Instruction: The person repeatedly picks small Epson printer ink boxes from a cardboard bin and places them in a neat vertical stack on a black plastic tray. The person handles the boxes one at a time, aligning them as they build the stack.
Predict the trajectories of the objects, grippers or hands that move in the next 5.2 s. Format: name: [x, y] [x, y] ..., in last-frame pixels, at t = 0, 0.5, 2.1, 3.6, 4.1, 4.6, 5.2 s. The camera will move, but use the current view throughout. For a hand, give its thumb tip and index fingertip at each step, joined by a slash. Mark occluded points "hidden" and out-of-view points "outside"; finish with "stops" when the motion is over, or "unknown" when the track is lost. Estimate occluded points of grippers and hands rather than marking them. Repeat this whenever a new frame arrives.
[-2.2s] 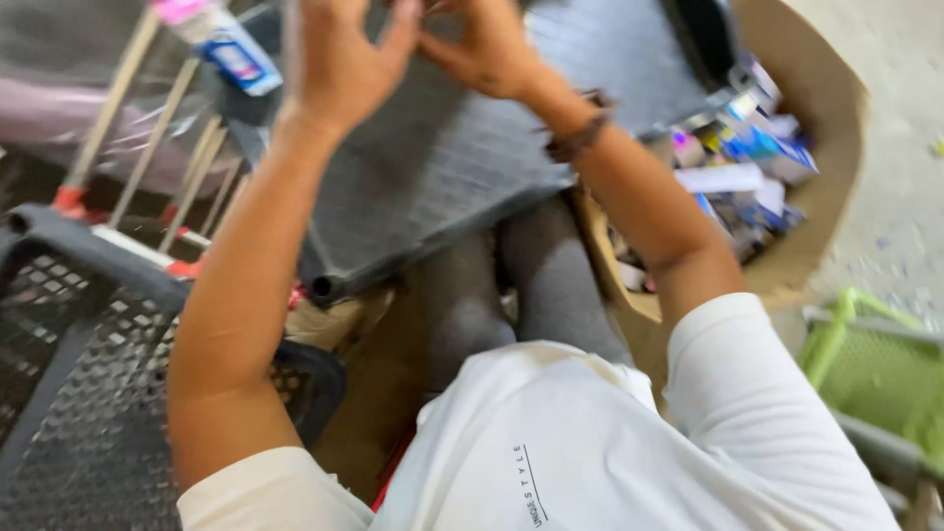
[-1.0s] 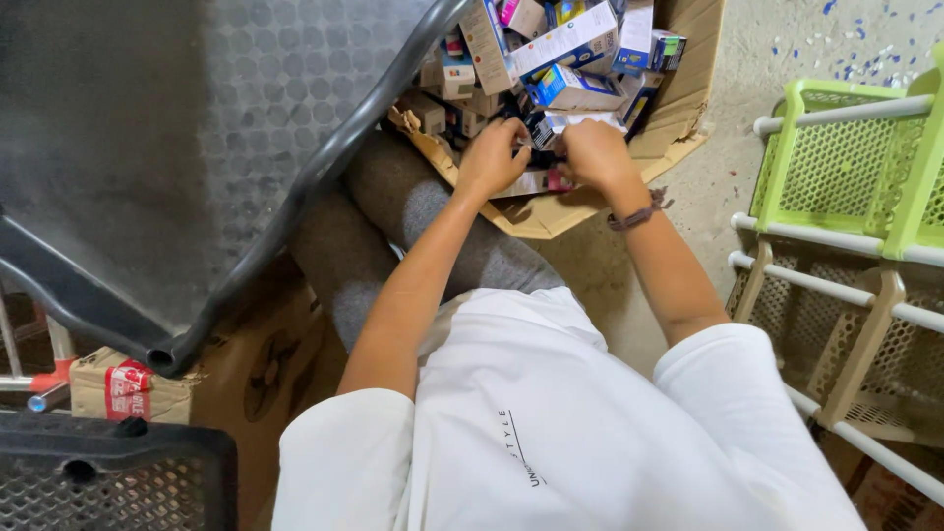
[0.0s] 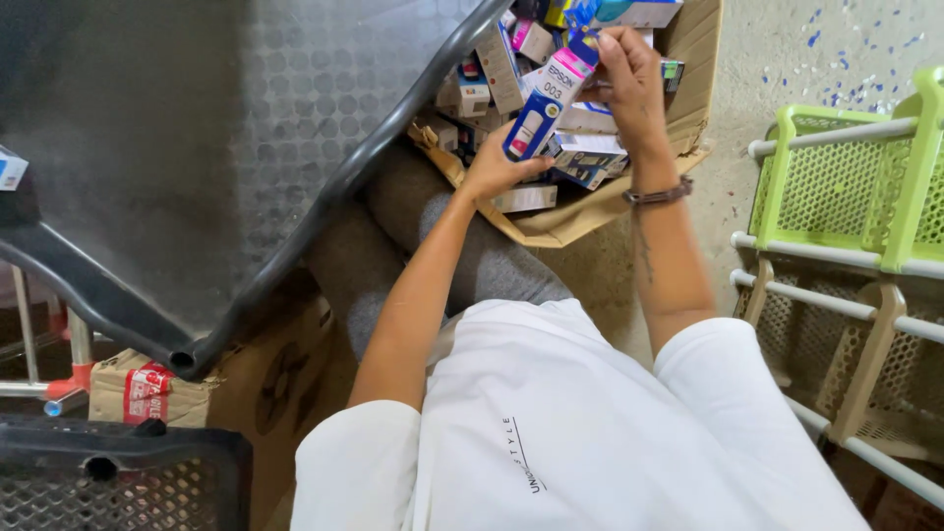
magenta Epson 003 ink box: [550, 97] [557, 92] outside hidden outside outside outside
left hand: [553, 164]/[545, 132] [555, 157]/[532, 132] [223, 193]/[169, 187] [216, 189]/[172, 183] [223, 185]/[181, 178] [216, 185]/[172, 175] [203, 204]/[170, 190]
right hand: [602, 42]/[592, 55] [596, 69]/[616, 26] outside unknown

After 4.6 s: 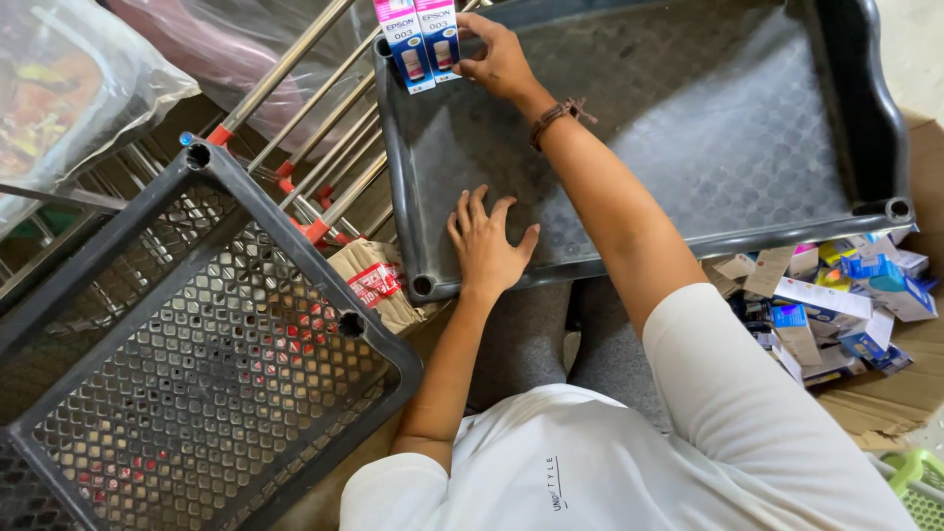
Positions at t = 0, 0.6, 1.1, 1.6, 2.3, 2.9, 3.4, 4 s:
magenta Epson 003 ink box: [440, 34] [458, 89] stops
magenta Epson 003 ink box: [802, 261] [802, 261] [802, 261] [802, 261] [803, 302] [850, 372] [833, 370] [700, 270]
left hand: [535, 230]/[510, 201] [530, 242]/[519, 217] [704, 361]/[716, 356] [792, 386]/[801, 379] [760, 354]/[761, 341] [803, 392]/[836, 335] [769, 389]/[814, 347] [639, 284]/[675, 281]
right hand: [459, 67]/[450, 14] [590, 273]/[622, 265] outside unknown

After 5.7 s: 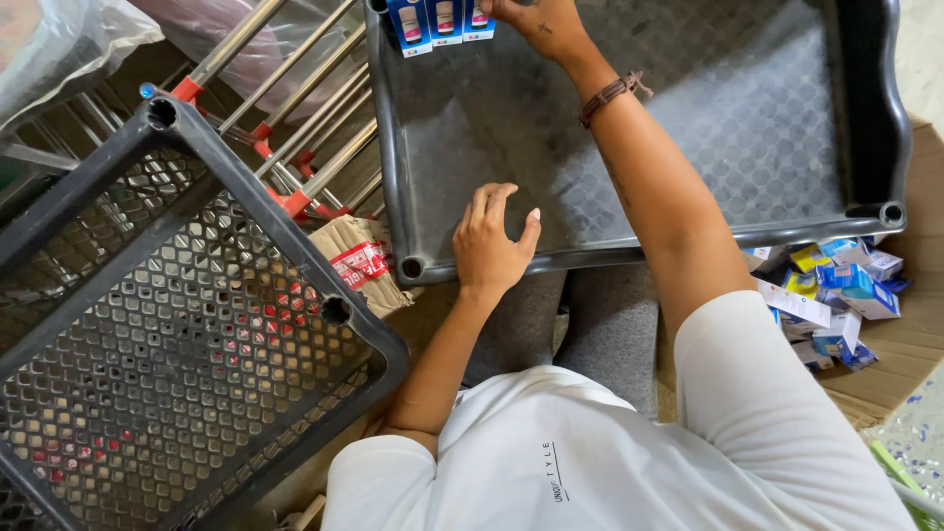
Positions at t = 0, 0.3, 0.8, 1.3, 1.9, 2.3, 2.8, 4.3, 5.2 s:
magenta Epson 003 ink box: [478, 15] outside outside outside outside outside outside outside [449, 6]
magenta Epson 003 ink box: [881, 225] [881, 225] [881, 225] [881, 225] [859, 226] [912, 302] [791, 319] outside [379, 28]
left hand: [533, 212]/[512, 187] [532, 211]/[513, 186] [739, 276]/[746, 261] [727, 317]/[743, 301] [728, 302]/[727, 290] [739, 309]/[740, 291] [763, 333]/[756, 313] [415, 30]/[363, 10] [416, 48]/[363, 28]
right hand: [486, 7]/[494, 3] [511, 36]/[524, 10] [774, 220]/[779, 203] [879, 240]/[883, 237] [832, 236]/[885, 233] [884, 306]/[911, 313] [828, 314]/[849, 298] [428, 52]/[430, 17] [464, 1]/[473, 6]

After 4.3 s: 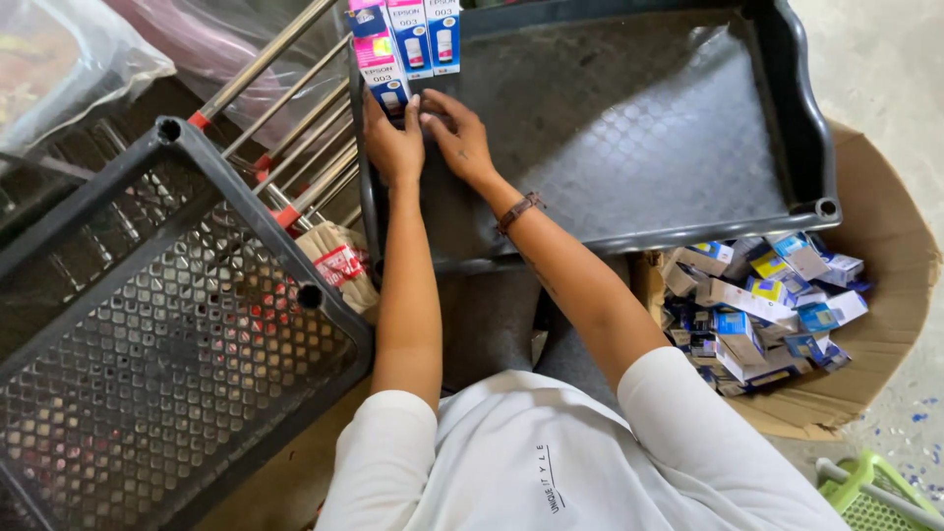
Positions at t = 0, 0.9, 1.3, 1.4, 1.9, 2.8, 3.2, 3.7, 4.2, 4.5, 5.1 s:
magenta Epson 003 ink box: [411, 37] [411, 37] [411, 37] [411, 37] [411, 37] [411, 37] [411, 37] [411, 37] [411, 37] [411, 37] [408, 83]
magenta Epson 003 ink box: [444, 34] [445, 76] [429, 75] [424, 74] [421, 64] [443, 100] [395, 149] [357, 147] [356, 145] [348, 141] [349, 141]
magenta Epson 003 ink box: [381, 66] [384, 97] [375, 101] [373, 102] [363, 103] [372, 112] [378, 120] hidden hidden hidden hidden
left hand: [415, 98]/[369, 83] [416, 112]/[369, 97] [409, 117]/[360, 102] [409, 120]/[359, 106] [401, 123]/[352, 109] [399, 138]/[350, 114] [351, 143]/[345, 112] [347, 143]/[356, 108] [353, 141]/[358, 107] [354, 141]/[358, 110] [352, 143]/[361, 118]
right hand: [427, 116]/[429, 87] [456, 73]/[465, 77] [444, 97]/[462, 48] [446, 99]/[461, 47] [436, 101]/[448, 42] [455, 129]/[448, 108] [432, 169]/[411, 130] [407, 167]/[394, 121] [404, 169]/[396, 124] [404, 166]/[393, 119] [411, 102]/[410, 55]

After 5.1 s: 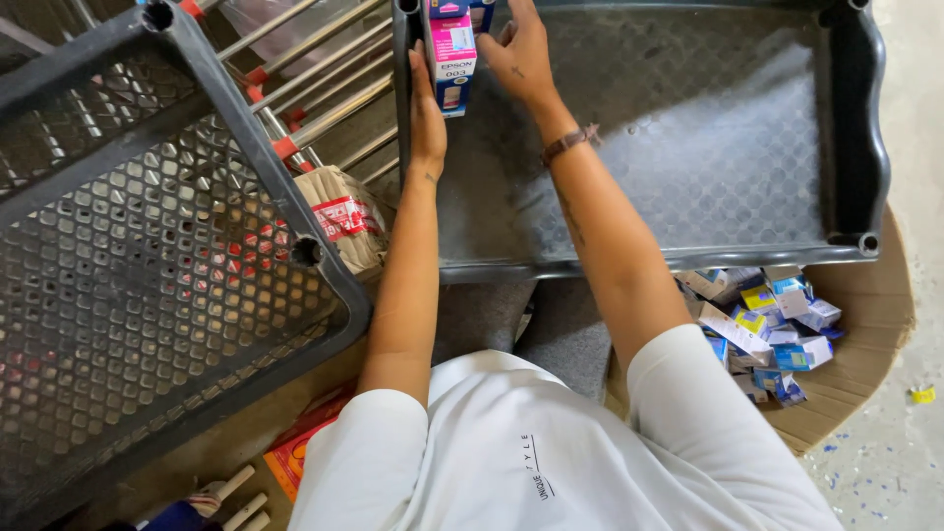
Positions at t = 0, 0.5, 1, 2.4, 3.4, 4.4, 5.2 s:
magenta Epson 003 ink box: [482, 15] [517, 57] [467, 94] [460, 92] [455, 80] stops
left hand: [409, 66]/[419, 41] [392, 67]/[411, 44] [418, 97]/[433, 71] [427, 105]/[431, 64] [427, 94]/[428, 59] [422, 92]/[426, 57] [420, 89]/[427, 54]
right hand: [481, 37]/outside [517, 77]/[533, 32] [475, 125]/[482, 76] [497, 70]/[441, 66] [485, 75]/[467, 39] stops

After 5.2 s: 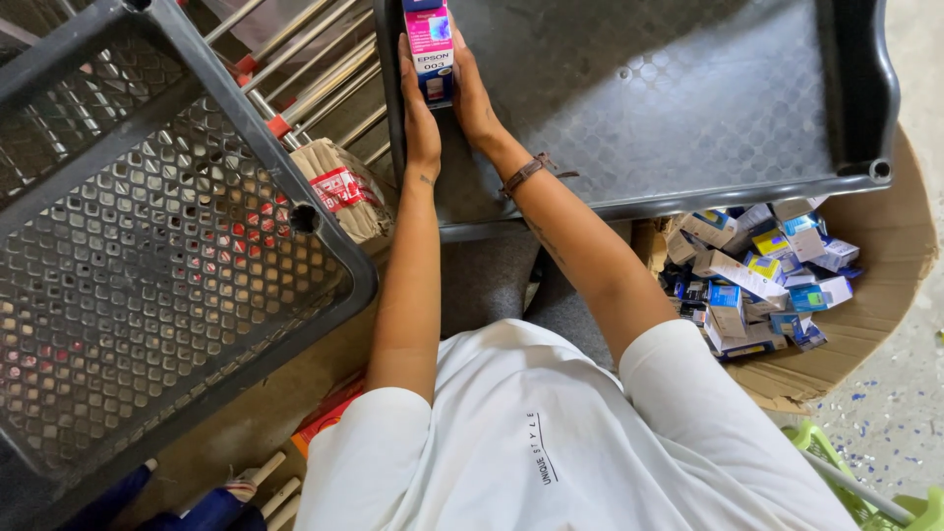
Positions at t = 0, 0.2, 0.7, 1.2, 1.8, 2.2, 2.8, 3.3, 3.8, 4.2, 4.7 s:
magenta Epson 003 ink box: [431, 55] [433, 58] [434, 82] stops
black Epson 003 ink box: hidden hidden hidden [760, 354] [760, 354] [766, 357] [800, 367] [838, 331] [783, 191] [593, 68] outside
left hand: [399, 71]/[404, 33] [395, 74]/[403, 38] [605, 172]/[587, 130] [722, 320]/[741, 309] [673, 325]/[681, 310] [671, 327]/[683, 308] [692, 362]/[689, 331] [723, 333]/[705, 317] [675, 210]/[663, 170] [545, 156]/[503, 110] [530, 158]/[490, 112]
right hand: [462, 46]/[440, 12] [471, 41]/[442, 9] [619, 169]/[625, 121] [774, 348]/[777, 338] [685, 348]/[714, 326] [682, 341]/[695, 337] [778, 352]/[767, 351] [761, 342]/[763, 319] [676, 222]/[692, 188] [559, 112]/[569, 66] [531, 38]/outside

